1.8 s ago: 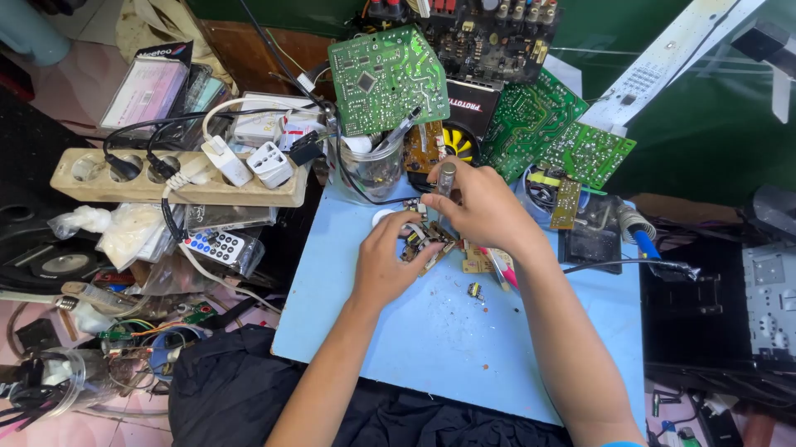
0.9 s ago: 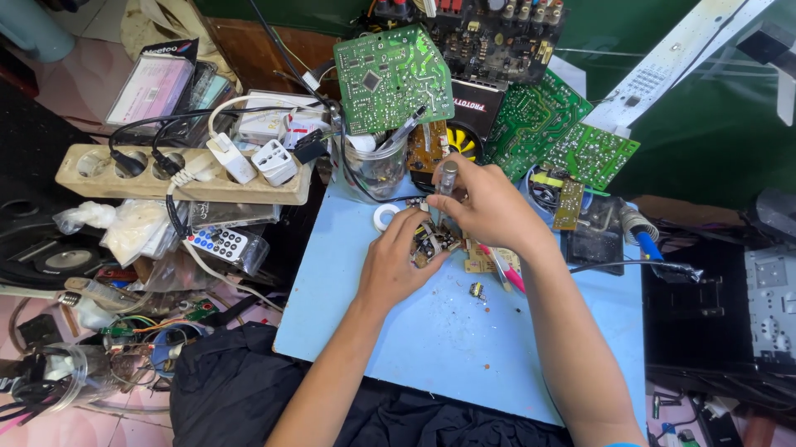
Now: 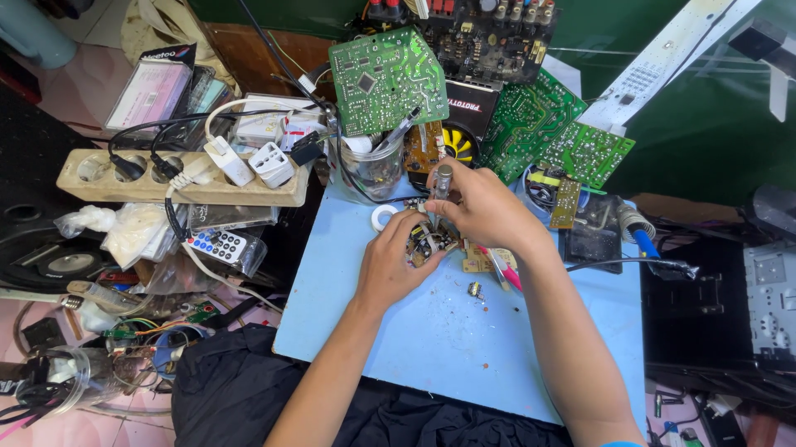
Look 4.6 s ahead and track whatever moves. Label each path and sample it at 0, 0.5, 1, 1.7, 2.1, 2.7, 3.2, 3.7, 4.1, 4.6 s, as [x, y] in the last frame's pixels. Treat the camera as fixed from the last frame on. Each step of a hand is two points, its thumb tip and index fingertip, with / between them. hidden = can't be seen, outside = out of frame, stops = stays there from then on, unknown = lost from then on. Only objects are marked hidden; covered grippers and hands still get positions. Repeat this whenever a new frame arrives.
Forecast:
clear-handled screwdriver: [440, 196] [443, 197] [442, 194] [443, 194] [440, 195] [440, 194] [430, 209] [427, 210] [424, 218] [432, 209]
right hand: [431, 204]/[433, 185] [441, 220]/[437, 200] [449, 213]/[439, 198] [441, 207]/[441, 201] [438, 206]/[438, 199] [438, 208]/[438, 201] [432, 222]/[428, 212] [428, 223]/[424, 213] [431, 229]/[423, 227] [434, 219]/[427, 215]

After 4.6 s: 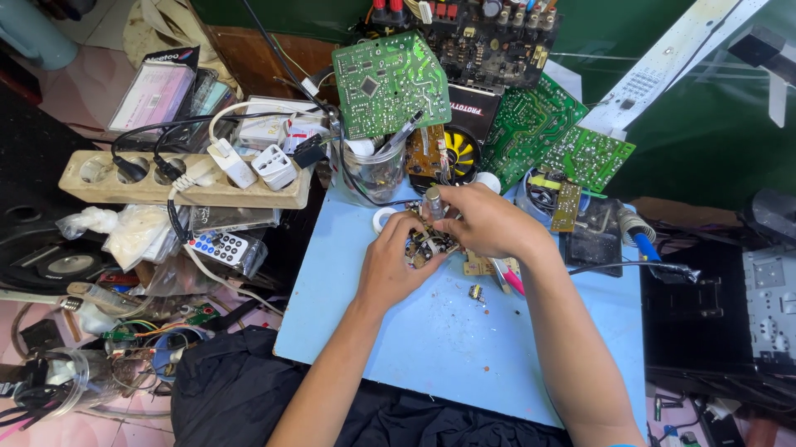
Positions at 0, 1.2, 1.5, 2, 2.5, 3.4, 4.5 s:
clear-handled screwdriver: [434, 211] [443, 198] [442, 197] [443, 192] [444, 195] [443, 206] [449, 223]
right hand: [436, 221]/[430, 218] [435, 212]/[439, 200] [433, 207]/[439, 198] [435, 202]/[441, 194] [437, 209]/[447, 206] [441, 211]/[443, 208] [450, 237]/[448, 235]

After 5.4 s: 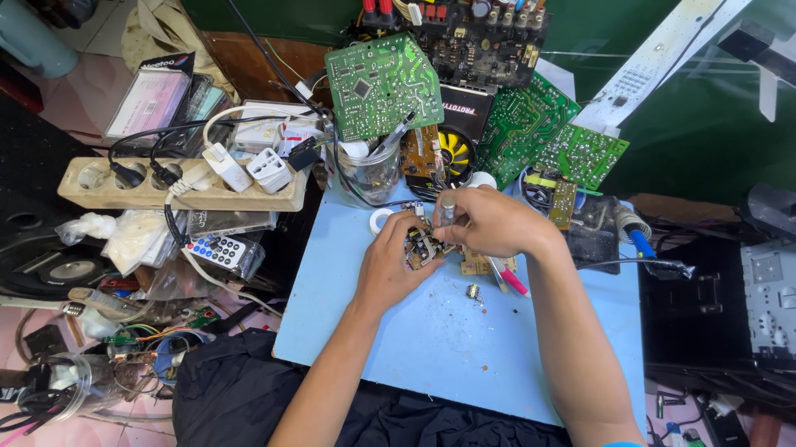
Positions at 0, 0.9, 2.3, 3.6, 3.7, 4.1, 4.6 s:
clear-handled screwdriver: [446, 220] [451, 210] [415, 218] [409, 213] [411, 212] [416, 206] [421, 201]
left hand: [441, 261]/[422, 226] [440, 258]/[420, 227] [442, 251]/[410, 216] stops
right hand: [439, 235]/[443, 232] [440, 227]/[442, 228] [406, 231]/[412, 230] [396, 227]/[407, 227] [397, 225]/[408, 226] [402, 218]/[413, 219] [405, 210]/[424, 217]

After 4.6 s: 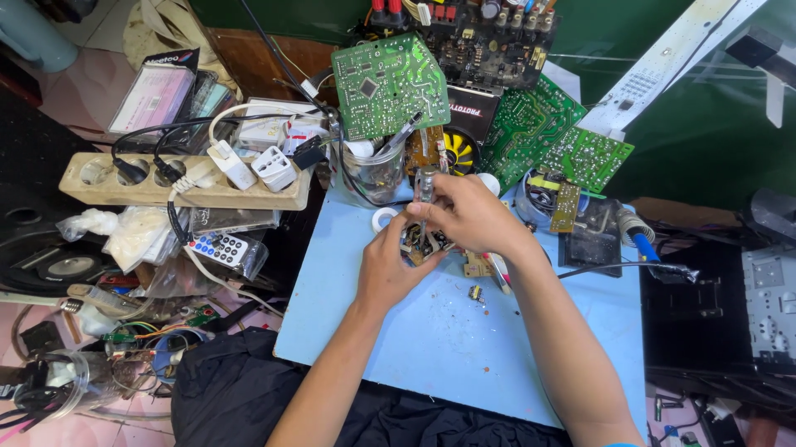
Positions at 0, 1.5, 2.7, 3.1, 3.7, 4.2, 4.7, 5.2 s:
clear-handled screwdriver: [425, 201] [425, 206] [424, 206] [425, 204] [433, 200] [438, 197] [440, 188] [436, 186]
left hand: [448, 253]/[416, 212] [446, 257]/[416, 211] [445, 258]/[414, 213] [445, 258]/[416, 213] [441, 259]/[422, 224] [443, 255]/[424, 222] [442, 255]/[432, 227] [390, 230]/[407, 244]
right hand: [409, 209]/[428, 217] [414, 212]/[427, 212] [411, 211]/[424, 215] [413, 209]/[427, 214] [417, 202]/[437, 211] [423, 200]/[434, 206] [431, 196]/[436, 192] [426, 186]/[428, 161]

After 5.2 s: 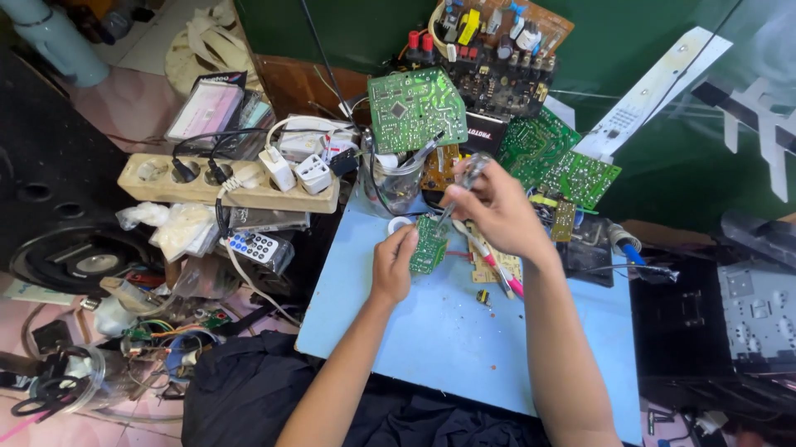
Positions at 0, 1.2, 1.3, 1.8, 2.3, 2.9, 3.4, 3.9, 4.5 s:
clear-handled screwdriver: [460, 191] [451, 199] [452, 199] [458, 193] [459, 191] [451, 197] [439, 205] stops
left hand: [413, 234]/[427, 247] [425, 230]/[427, 259] [424, 230]/[428, 259] [418, 234]/[422, 261] [416, 235]/[420, 261] [421, 235]/[425, 263] [423, 233]/[418, 264] stops
right hand: [452, 190]/[453, 171] [442, 194]/[452, 182] [446, 192]/[445, 179] [458, 177]/[455, 171] [462, 176]/[455, 170] [452, 179]/[447, 174] [435, 194]/[429, 189] [439, 190]/[434, 185] [434, 196]/[431, 191]

